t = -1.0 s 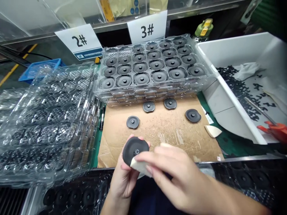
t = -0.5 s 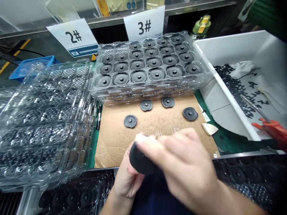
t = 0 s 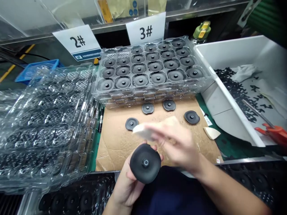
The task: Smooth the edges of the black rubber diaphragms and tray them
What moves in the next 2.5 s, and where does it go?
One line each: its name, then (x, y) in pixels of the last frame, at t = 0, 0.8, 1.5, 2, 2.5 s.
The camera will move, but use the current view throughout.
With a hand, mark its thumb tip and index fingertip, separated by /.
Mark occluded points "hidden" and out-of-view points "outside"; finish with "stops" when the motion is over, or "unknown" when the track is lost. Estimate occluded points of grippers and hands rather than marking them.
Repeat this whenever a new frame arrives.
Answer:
black rubber diaphragm: (148, 159) (152, 153) (156, 171) (158, 168) (152, 160)
white wedge-shaped sponge: (144, 131) (158, 135) (162, 137) stops
right hand: (157, 140)/(144, 134) (165, 141)/(160, 133) (164, 179)/(157, 166) (169, 171)/(166, 165) (167, 164)/(163, 160)

